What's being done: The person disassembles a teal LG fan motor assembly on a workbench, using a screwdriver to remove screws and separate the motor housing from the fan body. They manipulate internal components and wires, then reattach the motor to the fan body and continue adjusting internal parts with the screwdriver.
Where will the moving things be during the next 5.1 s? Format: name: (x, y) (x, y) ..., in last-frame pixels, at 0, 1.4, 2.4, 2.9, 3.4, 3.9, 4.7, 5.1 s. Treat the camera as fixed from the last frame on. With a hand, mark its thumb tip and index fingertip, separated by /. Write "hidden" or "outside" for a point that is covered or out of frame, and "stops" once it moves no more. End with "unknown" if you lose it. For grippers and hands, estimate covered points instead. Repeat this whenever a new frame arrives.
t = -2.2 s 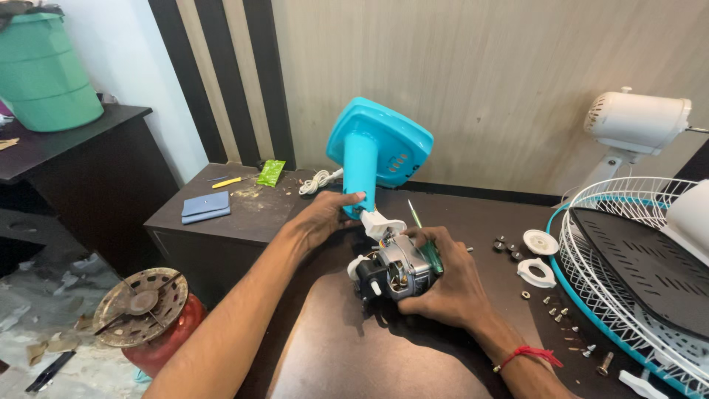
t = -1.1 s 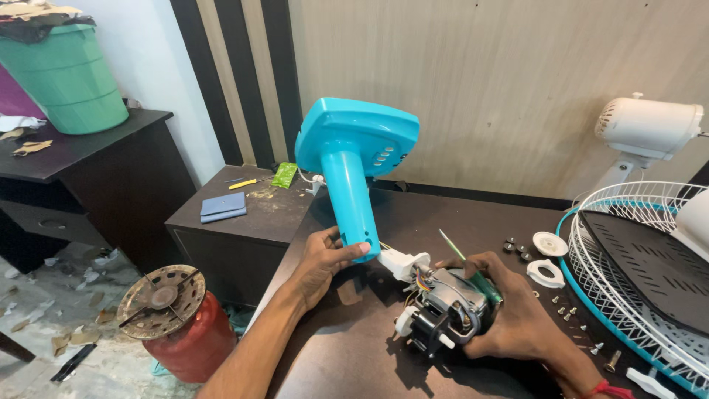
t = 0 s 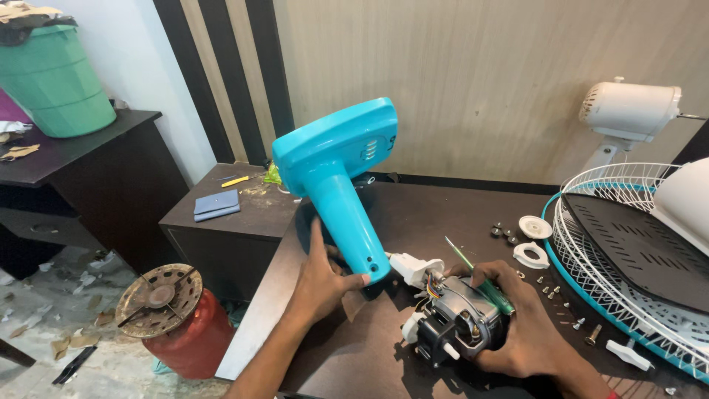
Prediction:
teal fan base with neck: (336, 172) (313, 178) stops
metal fan motor with black gearbox: (456, 320) (452, 308) (455, 289) stops
green screwdriver: (487, 287) (483, 278) (488, 264) (588, 294) (517, 335) (473, 369) (476, 360) (480, 350)
left hand: (370, 281)/(315, 213) (382, 252)/(340, 188) (451, 332)/(453, 254) stops
right hand: (476, 349)/(477, 285) (461, 338)/(471, 276) (445, 320)/(475, 255) (590, 286)/(569, 278) (533, 333)/(504, 321) (462, 355)/(462, 345) (465, 349)/(464, 338) (463, 343)/(464, 334)

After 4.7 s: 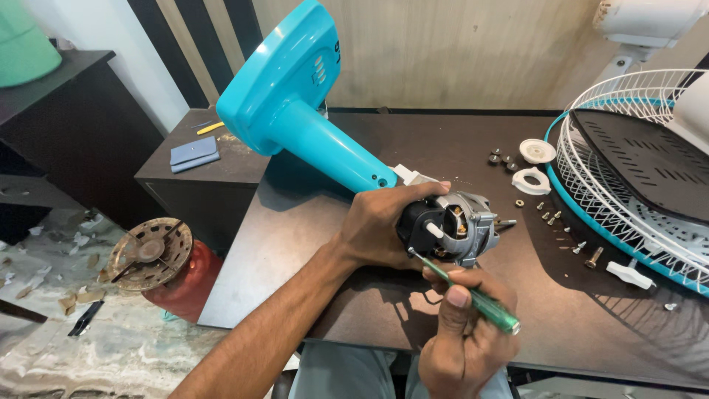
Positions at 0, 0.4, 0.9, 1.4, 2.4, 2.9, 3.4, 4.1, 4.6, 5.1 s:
right hand: (459, 285)/(458, 273) (457, 278)/(458, 268) (474, 277)/(462, 271) (475, 290)/(464, 280) (463, 273)/(457, 277) (457, 274)/(455, 274) (460, 273)/(458, 273) (459, 273)/(457, 275) (429, 268)/(452, 263) (433, 267)/(453, 280)

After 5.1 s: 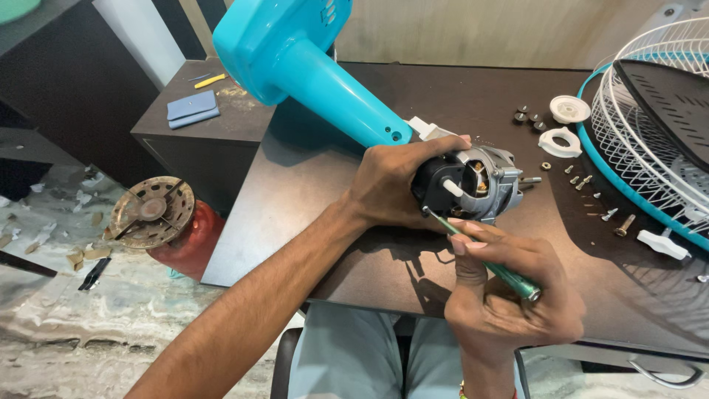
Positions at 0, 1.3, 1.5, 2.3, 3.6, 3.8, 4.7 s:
green screwdriver: (487, 259) (492, 252) (495, 248) (491, 249) (489, 248) (480, 252) (470, 253)
right hand: (455, 225)/(478, 240) (454, 241)/(473, 247) (519, 239)/(475, 236) (498, 227)/(475, 264) (481, 236)/(466, 265) (461, 245)/(466, 262) (448, 239)/(458, 229)

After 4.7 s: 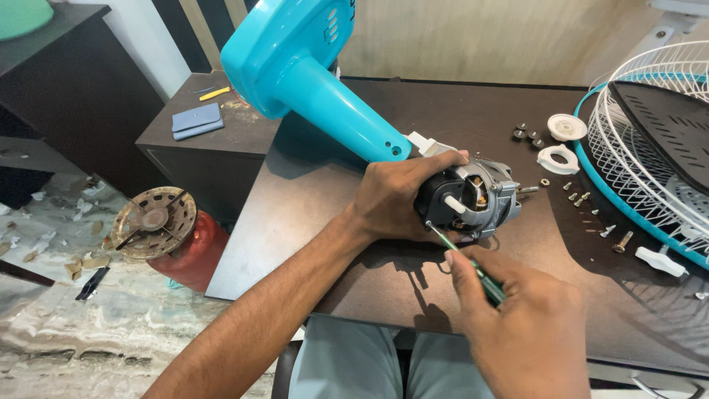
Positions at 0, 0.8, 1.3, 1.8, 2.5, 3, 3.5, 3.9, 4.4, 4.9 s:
green screwdriver: (472, 268) (481, 267) (481, 269) (489, 270) stops
right hand: (451, 255)/(461, 245) (466, 252)/(494, 234) (479, 250)/(507, 247) (471, 258)/(507, 244) (484, 246)/(483, 294) (465, 263)/(484, 257) (507, 248)/(489, 310) (467, 264)/(467, 292) (467, 263)/(482, 257) (471, 262)/(468, 275)

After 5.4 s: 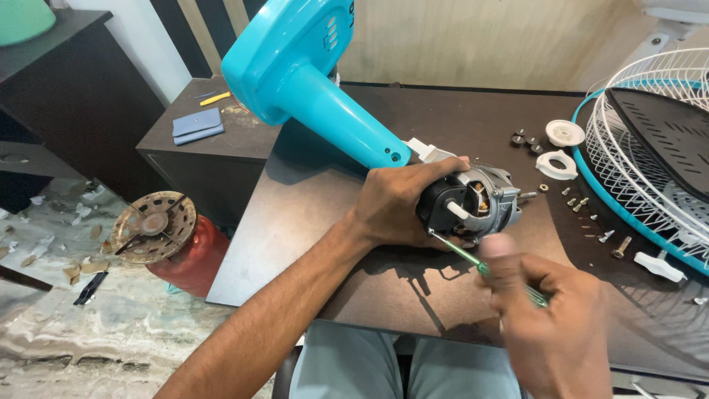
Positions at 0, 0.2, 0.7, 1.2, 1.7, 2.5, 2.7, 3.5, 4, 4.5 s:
green screwdriver: (492, 273) (493, 275) (499, 276) (490, 273) (488, 276) (488, 276) (488, 271) (508, 256) (519, 254) (519, 254)
right hand: (494, 249)/(490, 287) (514, 245)/(509, 300) (474, 268)/(495, 261) (495, 246)/(491, 295) (468, 271)/(490, 270) (472, 275)/(473, 281) (475, 270)/(469, 277) (508, 269)/(510, 238) outside (409, 388)/(410, 382)

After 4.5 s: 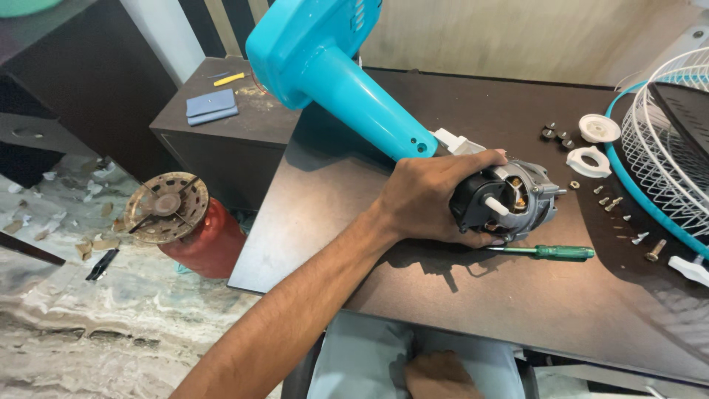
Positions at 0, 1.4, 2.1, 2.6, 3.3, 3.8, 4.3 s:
green screwdriver: (546, 253) (546, 253) (546, 253) (546, 253) (554, 256) (615, 250) (524, 255)
right hand: (418, 381)/(418, 374) (688, 282)/(694, 256) outside outside (556, 273)/(563, 235) (610, 262)/(611, 244) (486, 261)/(516, 185)

